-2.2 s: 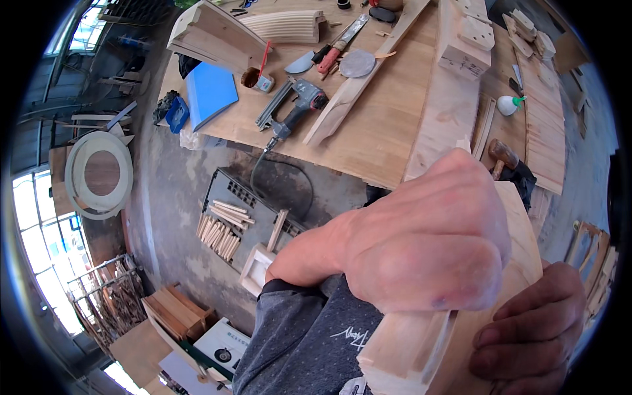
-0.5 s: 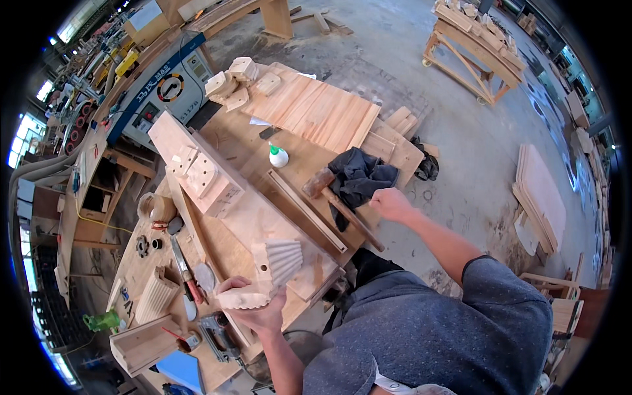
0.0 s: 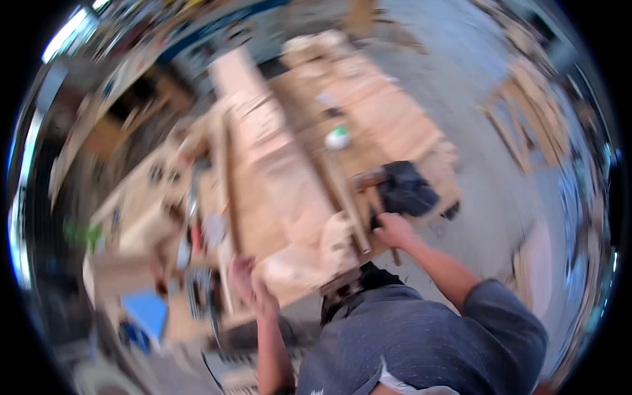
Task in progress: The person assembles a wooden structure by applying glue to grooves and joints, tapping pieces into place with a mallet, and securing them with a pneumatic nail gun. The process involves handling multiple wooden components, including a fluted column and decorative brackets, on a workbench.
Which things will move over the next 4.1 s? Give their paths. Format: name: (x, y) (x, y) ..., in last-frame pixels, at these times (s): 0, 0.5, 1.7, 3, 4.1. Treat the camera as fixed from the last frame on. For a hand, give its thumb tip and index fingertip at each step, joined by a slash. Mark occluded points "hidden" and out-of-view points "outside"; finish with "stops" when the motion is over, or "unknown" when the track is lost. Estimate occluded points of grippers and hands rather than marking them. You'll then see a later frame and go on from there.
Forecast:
fluted wooden corner column: (311, 260) (391, 226) (341, 241) (333, 210) (322, 252)
wooden-handled mallet: (373, 197) (378, 185) (391, 193) (377, 220) (384, 187)
left hand: (259, 265)/(240, 252) (200, 247)/(200, 247) (341, 244)/(346, 230) (351, 249)/(264, 230) (346, 260)/(258, 246)
right hand: (381, 226)/(386, 220) (395, 222)/(399, 213) (400, 221)/(401, 219) (457, 245)/(452, 217) (390, 198)/(394, 194)

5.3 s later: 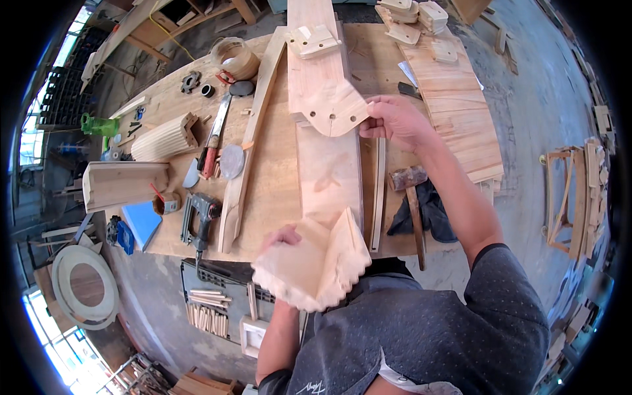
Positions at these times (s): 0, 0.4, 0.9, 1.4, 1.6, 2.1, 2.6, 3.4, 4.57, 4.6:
fluted wooden corner column: (314, 261) (315, 230) (279, 291) (284, 314) (281, 314) (288, 314) (300, 304) (336, 195) (325, 206) (325, 206)
wooden cap plate with holes: (336, 109) (352, 89) (339, 73) (272, 187) (280, 199) (293, 245) (304, 242) (310, 202) (326, 225) (326, 225)
small wooden dowel: hidden (357, 215) (310, 217) (238, 219) (235, 216) (286, 208) hidden hidden hidden hidden
left hand: (303, 250)/(281, 229) (336, 256)/(281, 200) (229, 285)/(322, 217) (233, 276)/(344, 282) (235, 274)/(343, 282) (246, 290)/(333, 253) (259, 298)/(320, 225) (365, 209)/(309, 165) (217, 218)/(201, 214) (216, 221)/(202, 217)
right hand: (369, 107)/(358, 106) (389, 99)/(356, 93) (371, 136)/(355, 58) (311, 224)/(313, 172) (320, 232)/(319, 188) (329, 247)/(294, 232) (366, 239)/(297, 233) (367, 215)/(357, 213) (318, 242)/(282, 172) (325, 280)/(287, 204)

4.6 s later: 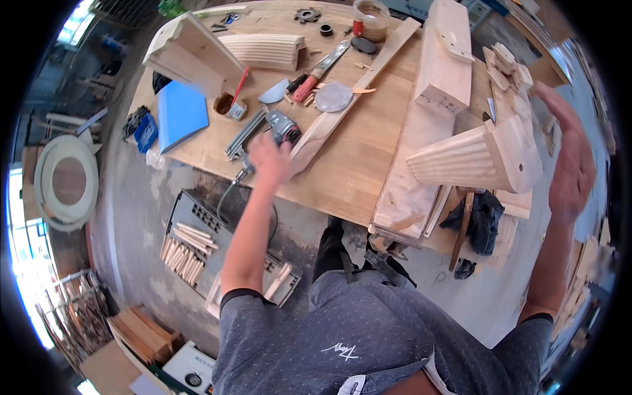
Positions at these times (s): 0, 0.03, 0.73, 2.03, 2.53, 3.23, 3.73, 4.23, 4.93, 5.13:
fluted wooden corner column: (456, 160) (456, 160) (456, 160) (467, 177) (466, 163) (459, 159) (458, 148) (442, 112) (431, 112) (434, 115)
pneumatic nail gun: (265, 133) (265, 133) (329, 147) (579, 240) (536, 206) (535, 200) (487, 198) (467, 197) (452, 197) (453, 197)
wooden cap plate with holes: (515, 153) (515, 153) (515, 153) (510, 156) (499, 142) (495, 140) (498, 120) (472, 60) (455, 52) (461, 58)
left hand: (287, 143)/(270, 132) (281, 147)/(265, 137) (340, 222)/(341, 201) (477, 173)/(536, 146) (454, 133)/(530, 134) (451, 128)/(529, 135) (459, 116)/(527, 115) (438, 73)/(491, 51) (425, 75)/(474, 39) (427, 79)/(479, 41)
right hand: (568, 135)/(545, 106) (572, 150)/(550, 118) (330, 234)/(338, 188) (570, 259)/(567, 251) (533, 206)/(523, 234) (528, 206)/(523, 198) (475, 210)/(475, 205) (456, 209)/(463, 200) (440, 208)/(452, 197) (440, 208)/(451, 197)

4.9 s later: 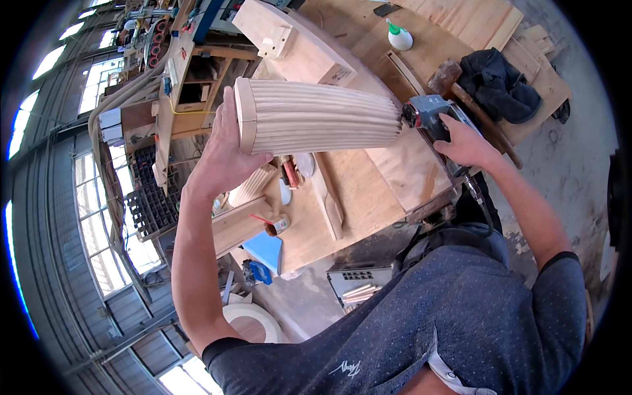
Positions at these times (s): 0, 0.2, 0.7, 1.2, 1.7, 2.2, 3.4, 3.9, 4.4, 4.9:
fluted wooden corner column: (326, 117) (330, 115) (343, 124) (363, 121) (363, 114) (367, 132) (368, 140) (365, 141) (367, 142) (363, 147)
pneumatic nail gun: (436, 123) (436, 123) (453, 138) (453, 138) (453, 138) (454, 115) (321, 93) (221, 183) (320, 128) (344, 130)
wooden cap plate with holes: (245, 117) (249, 114) (274, 113) (308, 123) (306, 120) (313, 117) (322, 102) (319, 104) (321, 102) (308, 114)
left hand: (264, 153)/(233, 85) (267, 152)/(232, 83) (288, 161)/(250, 81) (315, 169)/(277, 78) (316, 170)/(280, 83) (326, 165)/(278, 86) (328, 145)/(285, 86) (327, 148)/(280, 88) (330, 142)/(282, 83) (306, 139)/(290, 110)
right hand: (439, 144)/(444, 114) (440, 144)/(444, 115) (325, 80)/(325, 69) (285, 73)/(295, 92) (400, 86)/(405, 75) (464, 131)/(465, 113) (410, 100)/(412, 27) (318, 136)/(301, 60) (427, 143)/(427, 70) (424, 179)/(446, 90)

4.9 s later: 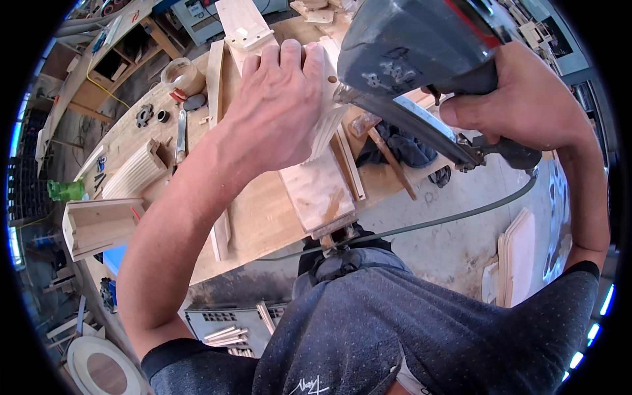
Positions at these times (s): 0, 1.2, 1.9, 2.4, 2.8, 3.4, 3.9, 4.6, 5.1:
fluted wooden corner column: (326, 133) (312, 134) (312, 134) (312, 134) (311, 169) (252, 130) (285, 133) (294, 147) (303, 126)
pneumatic nail gun: (430, 74) (496, 110) (191, 220) (186, 216) (186, 229) stops
wooden cap plate with holes: (330, 74) (319, 76) (319, 76) (319, 76) (343, 154) (171, 110) hidden hidden hidden
white glue bottle with green nozzle: (341, 82) (341, 82) (341, 82) (341, 82) (341, 82) (341, 82) (341, 82) (340, 83) (382, 30)
left hand: (297, 100)/(306, 67) (286, 160)/(237, 72) (243, 260)/(214, 241) (204, 252)/(191, 240) (283, 193)/(309, 191) (266, 151)/(254, 136) (287, 155)/(278, 147) (299, 160)/(248, 126) (283, 143)/(266, 119)
right hand: (449, 119)/(450, 90) (514, 108)/(477, 89) (214, 251)/(213, 234) (328, 59)/(348, 16) (358, 125)/(349, 100) (386, 197)/(379, 167) (363, 144)/(361, 135) (334, 92)/(347, 79) (398, 28)/(373, 18)

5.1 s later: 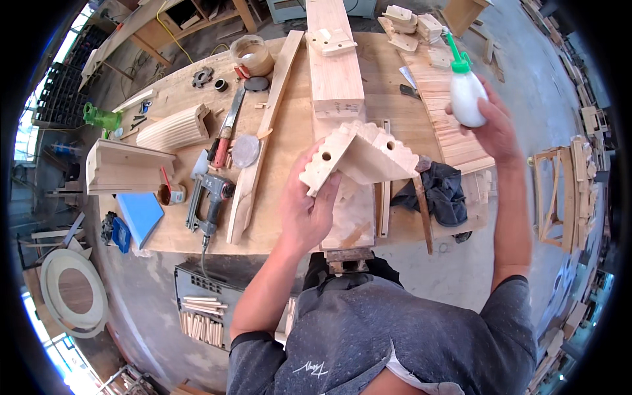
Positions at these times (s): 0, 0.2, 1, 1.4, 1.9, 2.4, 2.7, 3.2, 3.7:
fluted wooden corner column: (357, 158) (366, 150) (385, 143) (388, 142) (388, 142) (383, 139) (375, 143) stops
white glue bottle with green nozzle: (467, 96) (498, 118) (409, 138) (410, 134) (401, 136) (460, 126) (498, 146) (490, 141) (499, 131)
right hand: (482, 99)/(460, 75) (514, 131)/(489, 70) (410, 136)/(415, 79) (413, 128)/(416, 75) (402, 127)/(402, 74) (469, 108)/(461, 73) (504, 129)/(496, 101) (492, 131)/(491, 102) (512, 120)/(492, 98)

